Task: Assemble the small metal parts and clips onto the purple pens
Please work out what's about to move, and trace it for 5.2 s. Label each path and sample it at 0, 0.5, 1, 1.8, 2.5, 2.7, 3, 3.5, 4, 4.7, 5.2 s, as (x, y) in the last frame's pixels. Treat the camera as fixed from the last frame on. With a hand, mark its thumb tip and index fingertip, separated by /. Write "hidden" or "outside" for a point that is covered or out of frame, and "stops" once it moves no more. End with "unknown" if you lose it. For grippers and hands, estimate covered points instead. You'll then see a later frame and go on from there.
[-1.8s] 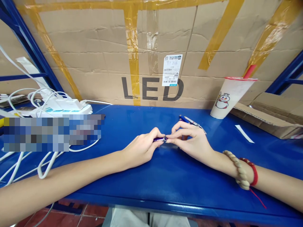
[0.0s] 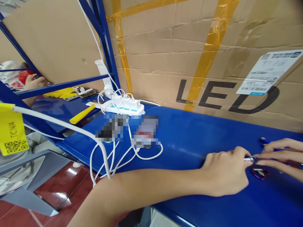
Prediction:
purple pen with metal tip: (247, 159) (243, 158) (256, 171) (269, 177) (262, 179) (267, 179) (269, 178) (269, 180) (252, 164) (263, 175) (266, 180)
left hand: (252, 164)/(249, 158) (245, 163)/(241, 159) (261, 174)/(256, 173) (283, 185)/(272, 179) (277, 187)/(264, 177) (280, 190)/(267, 177) (283, 190)/(269, 177) (275, 187)/(267, 180) (263, 171)/(252, 163) (276, 184)/(260, 175) (281, 189)/(265, 179)

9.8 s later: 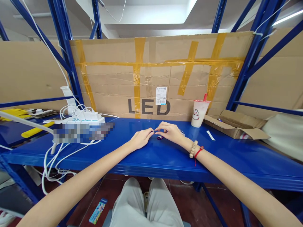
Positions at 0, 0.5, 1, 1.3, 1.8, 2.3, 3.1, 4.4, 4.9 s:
left hand: (154, 132)/(153, 135) (154, 133)/(155, 134) (154, 133)/(156, 134) (154, 134)/(155, 136) (155, 136)/(155, 136) (153, 132)/(154, 132) (154, 133)/(154, 135) (146, 136)/(148, 134) (144, 139)/(145, 134)

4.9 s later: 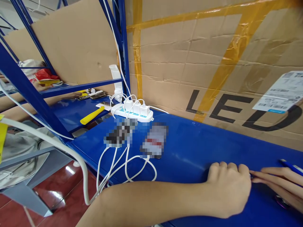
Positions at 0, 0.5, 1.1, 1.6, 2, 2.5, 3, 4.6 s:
purple pen with metal tip: (250, 175) (253, 180) (260, 179) (270, 181) (270, 188) (264, 181) (262, 181) (258, 178)
left hand: (240, 189)/(240, 176) (245, 195)/(242, 178) (253, 181)/(253, 181) (271, 182)/(270, 189) (274, 192)/(271, 196) (269, 185)/(270, 189) (267, 183)/(266, 188) (263, 179)/(263, 181)

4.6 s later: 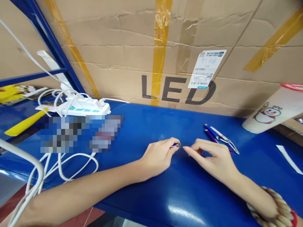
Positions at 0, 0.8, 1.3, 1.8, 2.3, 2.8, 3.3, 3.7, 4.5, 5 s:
purple pen with metal tip: (176, 145) (176, 145) (176, 146) (178, 147) (182, 154) (184, 156) (183, 158) (182, 157) (182, 150) (183, 157)
left hand: (176, 145)/(180, 146) (178, 147)/(181, 148) (179, 147)/(181, 148) (181, 148)/(183, 148) (184, 154)/(186, 155) (184, 157)/(186, 158) (182, 160)/(182, 163) (183, 157)/(183, 160) (182, 153)/(184, 155) (184, 158)/(183, 160)

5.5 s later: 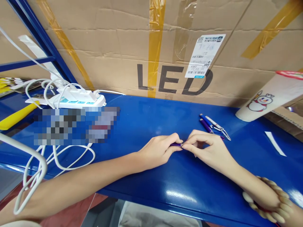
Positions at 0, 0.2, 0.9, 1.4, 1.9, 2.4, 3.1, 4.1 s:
left hand: (180, 147)/(181, 147) (180, 144)/(182, 142) (181, 148)/(180, 149) (180, 147)/(179, 147) (180, 142)/(182, 140) (183, 148)/(181, 149) (179, 149)/(180, 150) (178, 144)/(181, 144)
right hand: (182, 144)/(185, 150) (182, 142)/(185, 148) (184, 147)/(185, 147) (180, 148)/(184, 147) (184, 143)/(184, 140) (194, 144)/(187, 146) (182, 148)/(184, 148) (188, 135)/(189, 135)

